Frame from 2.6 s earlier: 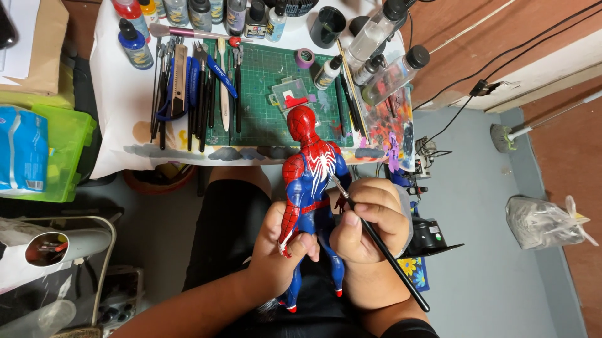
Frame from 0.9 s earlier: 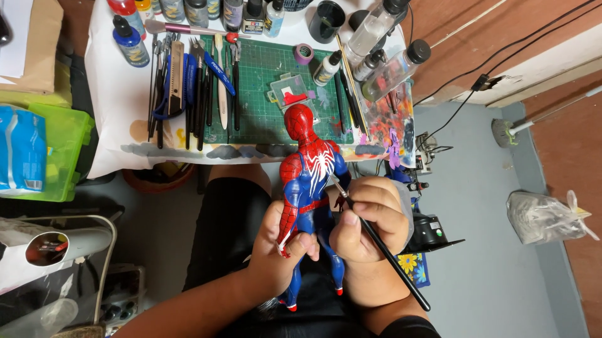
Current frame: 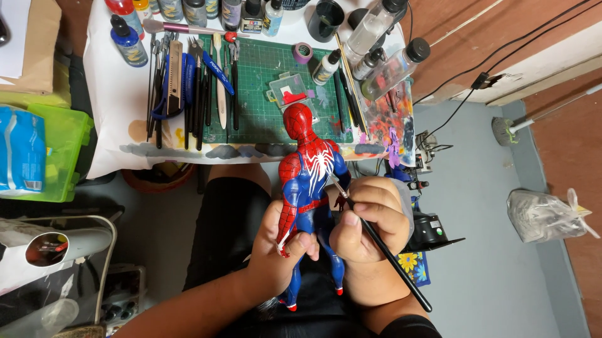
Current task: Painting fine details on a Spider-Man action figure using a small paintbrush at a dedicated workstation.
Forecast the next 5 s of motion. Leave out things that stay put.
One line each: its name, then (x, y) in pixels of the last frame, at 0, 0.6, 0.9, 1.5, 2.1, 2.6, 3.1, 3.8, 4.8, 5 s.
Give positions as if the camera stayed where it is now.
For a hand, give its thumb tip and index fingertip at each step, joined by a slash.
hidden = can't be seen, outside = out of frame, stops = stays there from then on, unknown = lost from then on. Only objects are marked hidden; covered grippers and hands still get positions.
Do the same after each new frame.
Spider-Man action figure: (310, 201) (311, 201) (307, 199) (306, 200) (305, 200) (303, 193) (315, 198) (323, 200) stops
black-handled fine paintbrush: (382, 245) (380, 244) (386, 251) (379, 246) (379, 247) (422, 197) (434, 197) (431, 247) (404, 262) (406, 263)
left hand: (310, 235)/(306, 215) (309, 235)/(305, 214) (306, 230)/(303, 201) (304, 231)/(303, 200) (305, 231)/(304, 200) (299, 219)/(297, 179) (304, 224)/(313, 217) (313, 227)/(316, 230) stops
right hand: (352, 212)/(363, 213) (351, 211)/(360, 211) (356, 217)/(365, 219) (346, 209)/(352, 208) (347, 210)/(352, 210) (397, 180)/(402, 174) (414, 193)/(414, 181) (394, 228)/(399, 221) (369, 229)/(376, 226) (371, 230)/(377, 226)

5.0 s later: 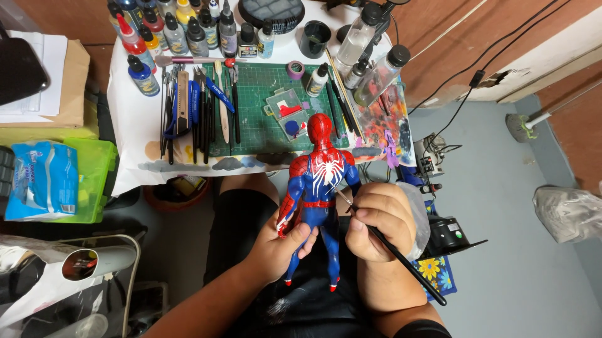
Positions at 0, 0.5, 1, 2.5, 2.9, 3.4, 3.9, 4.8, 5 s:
Spider-Man action figure: (318, 200) (318, 200) (318, 199) (317, 197) (312, 195) (310, 189) (345, 164) (469, 125) (525, 131)
black-handled fine paintbrush: (390, 246) (391, 246) (389, 246) (382, 244) (414, 236) (444, 234) (444, 217) (458, 222) (493, 224)
left hand: (310, 224)/(313, 226) (310, 224)/(314, 227) (309, 224)/(314, 227) (307, 222)/(314, 215) (301, 218)/(311, 197) (299, 212)/(305, 209) (333, 193)/(339, 176) (376, 187)/(384, 152) (345, 211)/(350, 203)
right hand: (356, 217)/(363, 214) (357, 217)/(363, 215) (354, 216)/(361, 213) (347, 216)/(353, 210) (384, 227)/(387, 221) (429, 227)/(427, 218) (417, 198)/(443, 165) (434, 196)/(458, 181) (479, 193)/(503, 187)

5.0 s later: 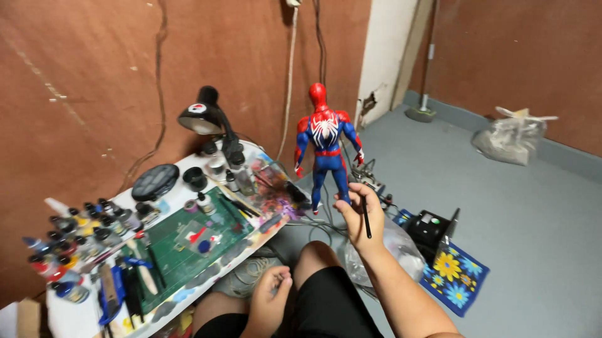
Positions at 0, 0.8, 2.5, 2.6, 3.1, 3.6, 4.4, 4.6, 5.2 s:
Spider-Man action figure: (326, 151) (357, 142) (321, 157) (306, 160) (259, 185) (252, 184) (248, 181) (239, 182) (228, 182)
black-handled fine paintbrush: (365, 214) (381, 200) (356, 214) (347, 217) (320, 240) (314, 232) (311, 227) (307, 240) (308, 243)
left hand: (287, 278)/(287, 269) (289, 273)/(293, 277) (293, 265)/(288, 254) (282, 235)/(269, 216) (263, 226)/(259, 214) (231, 217)/(254, 223) (252, 232)/(247, 211) (247, 233)/(243, 216) (237, 228)/(238, 212)
right hand: (337, 202)/(350, 187) (355, 188)/(366, 178) (329, 210)/(338, 197) (318, 215)/(327, 198) (285, 240)/(291, 215) (280, 239)/(284, 215) (278, 238)/(280, 215) (274, 243)/(277, 217) (275, 247)/(276, 219)

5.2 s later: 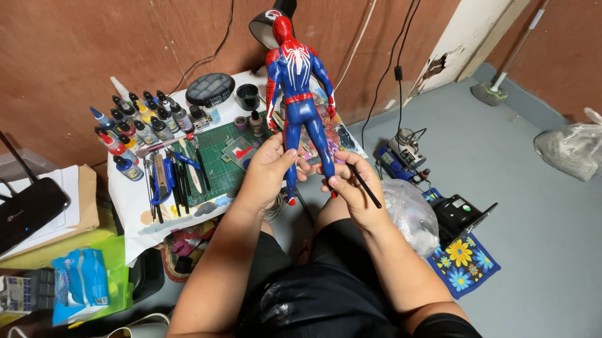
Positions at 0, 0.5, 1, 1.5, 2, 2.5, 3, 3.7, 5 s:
Spider-Man action figure: (298, 100) (296, 97) (299, 92) (293, 95) (266, 101) (253, 98) (287, 122) (303, 134) (301, 132)
black-handled fine paintbrush: (363, 184) (364, 179) (356, 188) (342, 200) (335, 209) (340, 207) (357, 190) (325, 180) (329, 197)
left hand: (295, 151)/(298, 135) (293, 148)/(299, 133) (294, 142)/(292, 122) (291, 144)/(286, 132) (270, 147)/(265, 133) (253, 145)/(245, 131) (278, 169)/(267, 155) (290, 179)/(278, 163) (282, 176)/(271, 161)
right hand: (330, 178)/(335, 153) (330, 176)/(336, 150) (320, 178)/(333, 152) (310, 185)/(327, 160) (309, 191)/(325, 168) (319, 188)/(330, 168) (311, 203)/(333, 183) (281, 198)/(307, 162) (291, 212)/(313, 188)

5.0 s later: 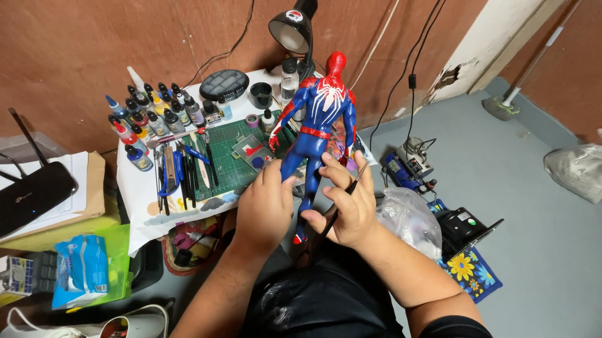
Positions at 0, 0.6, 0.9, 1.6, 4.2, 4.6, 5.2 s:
Spider-Man action figure: (315, 134) (313, 135) (313, 135) (182, 160) (46, 250) (43, 246) (180, 181)
black-handled fine paintbrush: (341, 202) (340, 203) (340, 204) (362, 217) hidden (352, 220) (293, 221)
left hand: (293, 177)/(283, 162) (291, 177)/(279, 162) (291, 178)/(279, 163) (210, 195)/(226, 178) (114, 272)/(132, 251) (110, 269)/(127, 249) (231, 202)/(240, 179)
right hand: (302, 214)/(326, 191) (302, 213)/(325, 192) (303, 214)/(325, 193) (338, 220)/(351, 203) unknown

